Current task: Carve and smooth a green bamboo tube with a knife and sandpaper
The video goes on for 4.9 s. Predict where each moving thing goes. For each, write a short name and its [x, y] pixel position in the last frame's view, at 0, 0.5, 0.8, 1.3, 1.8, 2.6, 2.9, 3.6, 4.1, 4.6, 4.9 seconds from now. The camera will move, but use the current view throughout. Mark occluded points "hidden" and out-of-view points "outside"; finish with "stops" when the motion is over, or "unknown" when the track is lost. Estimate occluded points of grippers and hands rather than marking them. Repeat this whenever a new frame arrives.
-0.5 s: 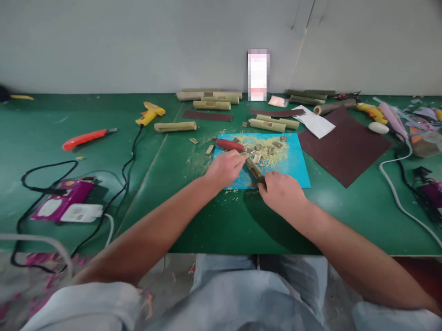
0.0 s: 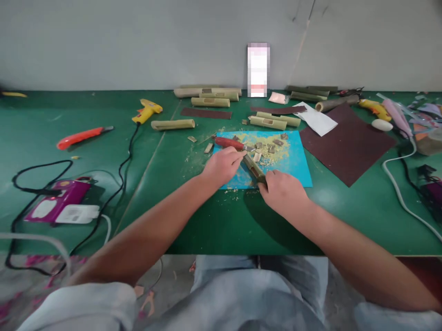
small thin scraping blade: [242, 154] [246, 155] [242, 153] [245, 155] [246, 158] [241, 153] [245, 157] [245, 157] [248, 164] [256, 178] [246, 153]

